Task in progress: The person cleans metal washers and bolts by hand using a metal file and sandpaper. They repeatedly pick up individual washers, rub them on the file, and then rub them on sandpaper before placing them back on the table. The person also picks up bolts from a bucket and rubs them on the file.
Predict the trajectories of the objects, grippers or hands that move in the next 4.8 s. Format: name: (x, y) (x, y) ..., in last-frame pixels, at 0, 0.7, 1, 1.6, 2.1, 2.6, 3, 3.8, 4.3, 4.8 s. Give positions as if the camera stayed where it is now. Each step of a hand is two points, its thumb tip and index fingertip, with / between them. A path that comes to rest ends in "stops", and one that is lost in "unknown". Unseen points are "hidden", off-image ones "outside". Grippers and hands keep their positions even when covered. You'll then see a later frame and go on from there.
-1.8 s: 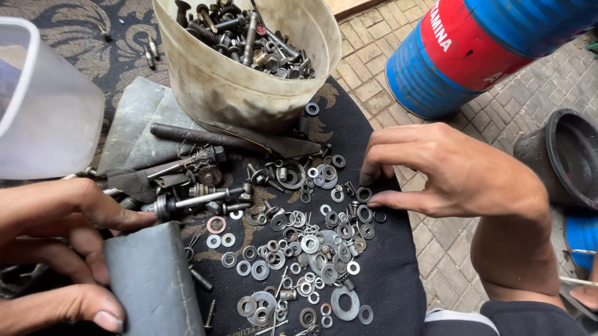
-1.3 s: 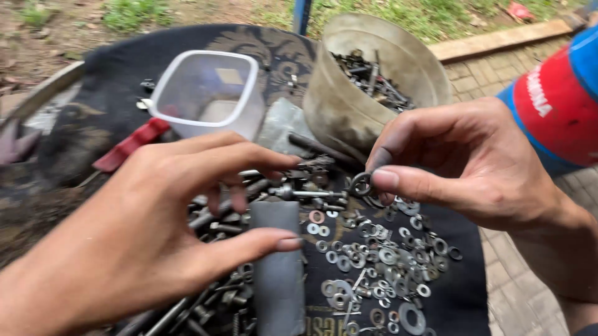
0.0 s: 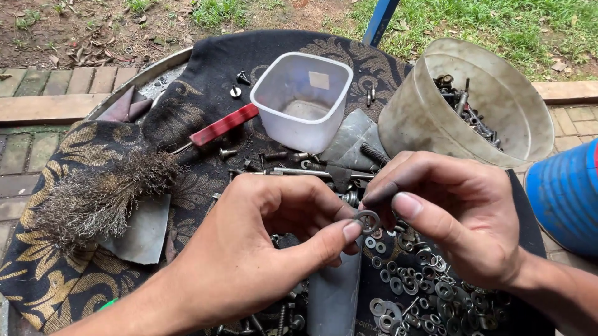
dark metal washer: (367, 222) (364, 212) (357, 212) (339, 252) (332, 243) hidden hidden hidden hidden hidden
curled gray sandpaper: (334, 294) (334, 294) (334, 294) (334, 294) (331, 272) (330, 266) (332, 269) (330, 268) (332, 267) (336, 281)
left hand: (360, 233)/(361, 237) (355, 220)/(353, 235) (327, 185)/(327, 180) (281, 206)/(323, 224) (293, 218)/(324, 228) (309, 261)/(326, 236) (332, 334)/(329, 230) outside/(327, 231) outside/(324, 237) outside/(331, 241)
right hand: (403, 200)/(375, 199) (381, 208)/(372, 211) (371, 211)/(369, 209) (355, 244)/(349, 233) (363, 285)/(340, 256) (352, 321)/(344, 295) outside/(367, 297) outside/(356, 311) outside/(359, 323) outside/(346, 305)

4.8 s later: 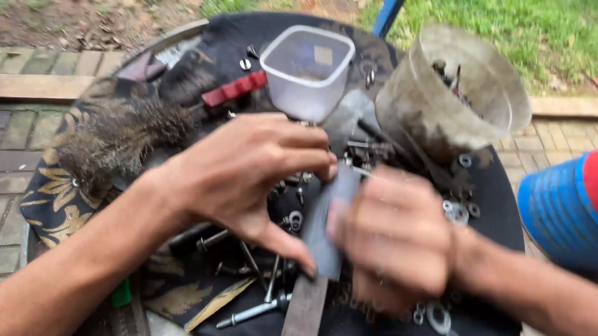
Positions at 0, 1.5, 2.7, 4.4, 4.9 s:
dark metal washer: hidden (318, 220) (329, 173) hidden hidden
left hand: (311, 281)/(327, 182) (300, 273)/(298, 181) (311, 223)/(316, 167) (325, 187)/(324, 166) (325, 190)/(312, 164)
right hand: (359, 264)/(336, 232) (346, 273)/(320, 231) (344, 231)/(330, 183) (347, 205)/(336, 187) (349, 261)/(337, 231)

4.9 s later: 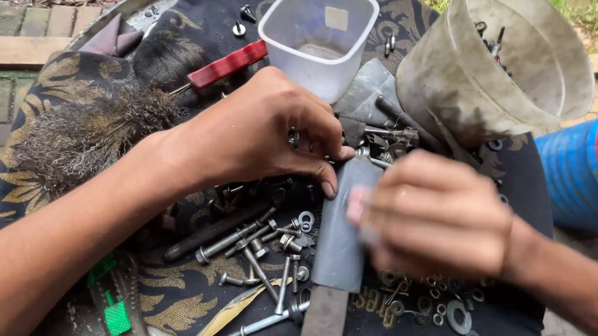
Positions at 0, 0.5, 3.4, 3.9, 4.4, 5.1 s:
left hand: (342, 199)/(328, 167) (339, 205)/(343, 164) (329, 255)/(389, 179) (328, 255)/(389, 181) (326, 251)/(402, 116) (326, 253)/(403, 122)
right hand: (369, 280)/(354, 242) (372, 278)/(364, 268) (358, 274)/(375, 279) (359, 273)/(360, 264) (342, 290)/(360, 271) (360, 277)/(344, 253)

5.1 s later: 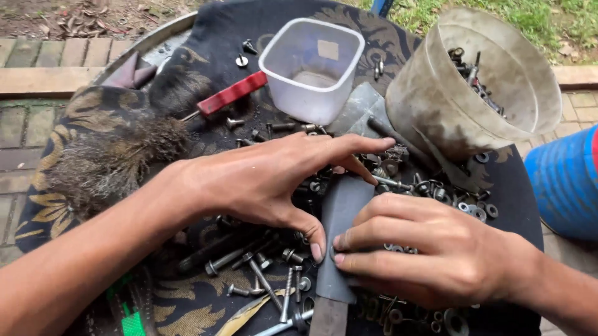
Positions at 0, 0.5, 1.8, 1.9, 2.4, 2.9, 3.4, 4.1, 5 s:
dark metal washer: (335, 253) (347, 214) (351, 213) (342, 217) (333, 218) hidden hidden (348, 245) (414, 168)
curled gray sandpaper: (342, 235) (345, 237) (343, 239) (341, 240) (339, 241) (341, 239) (343, 237) (342, 238) (344, 254)
left hand: (326, 261)/(388, 142) (325, 257)/(387, 141) (327, 260)/(391, 146) (325, 260)/(391, 145) (320, 261)/(386, 145) (317, 265)/(382, 156) (319, 264)/(383, 158) (325, 272)/(392, 158) (410, 185)/(409, 172)
right hand: (357, 281)/(342, 261) (394, 186)/(383, 171) (367, 215)/(355, 204) (363, 229)/(344, 214) (374, 247)/(338, 221) (372, 301)/(334, 272) (350, 306)/(338, 294) (353, 257)/(354, 244) (355, 234)/(362, 161)

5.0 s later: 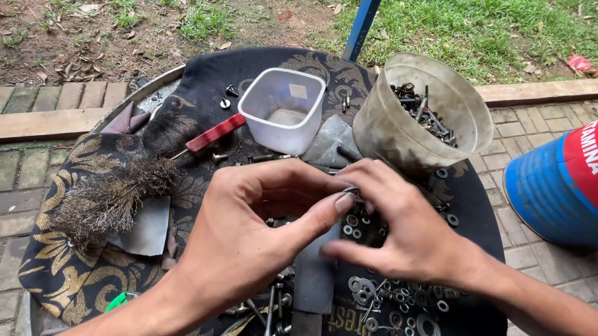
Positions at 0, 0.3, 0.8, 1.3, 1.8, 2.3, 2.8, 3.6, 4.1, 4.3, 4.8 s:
dark metal washer: (350, 192) (400, 221) (352, 209) (357, 221) (360, 232) (365, 230) (369, 233) (370, 241) hidden hidden hidden
curled gray sandpaper: (316, 269) (336, 281) (403, 196) (389, 197) (405, 210) (417, 196) (422, 195) (419, 192) (410, 216) (411, 204) (408, 205)
left hand: (349, 206)/(351, 195) (397, 235)/(401, 222) (345, 211)/(355, 210) (350, 222)/(361, 224) (354, 234)/(357, 243) (357, 236)/(364, 237) (361, 239)/(370, 235) (360, 247)/(366, 240) (363, 257)/(366, 248) (361, 256)/(362, 245) (357, 260)/(359, 249)
right hand: (324, 251)/(327, 187) (360, 229)/(366, 200) (409, 220)/(411, 205) (384, 234)/(383, 223) (364, 264)/(350, 276) (383, 260)/(368, 256) (381, 277)/(371, 273) (398, 273)/(378, 256) (378, 295)/(366, 295) (377, 279)/(360, 284) (387, 293)/(362, 284)

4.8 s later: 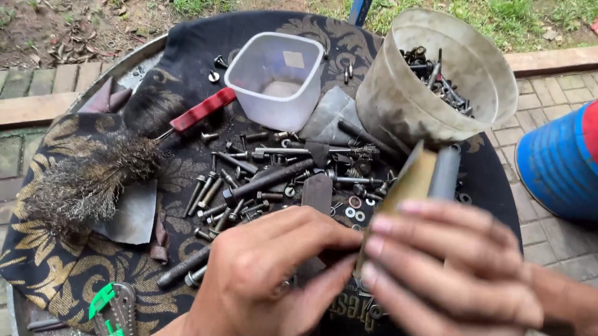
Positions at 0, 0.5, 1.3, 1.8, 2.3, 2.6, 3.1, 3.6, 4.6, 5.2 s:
dark metal washer: hidden (376, 252) (390, 261) (380, 249) (376, 260) (369, 229) (398, 264) hidden hidden hidden
curled gray sandpaper: (419, 189) (427, 189) (457, 183) (449, 190) (440, 200) (451, 196) (486, 211) (495, 157) (490, 167) (503, 161)
left hand: (358, 255)/(359, 242) (363, 256)/(372, 245) (389, 275)/(386, 264) (380, 262)/(379, 247) (375, 273)/(372, 258) (369, 232)/(372, 220) (387, 265)/(396, 248) (419, 282)/(401, 266) (428, 249)/(431, 251) (463, 285)/(494, 263)
right hand: (392, 291)/(362, 281) (409, 269)/(393, 258) (418, 293)/(403, 276) (400, 302)/(391, 296) (396, 314)/(397, 301) (495, 188)/(490, 176) (494, 173)/(493, 154) (468, 170)/(483, 111) (459, 167)/(470, 131) (477, 154)/(486, 128)

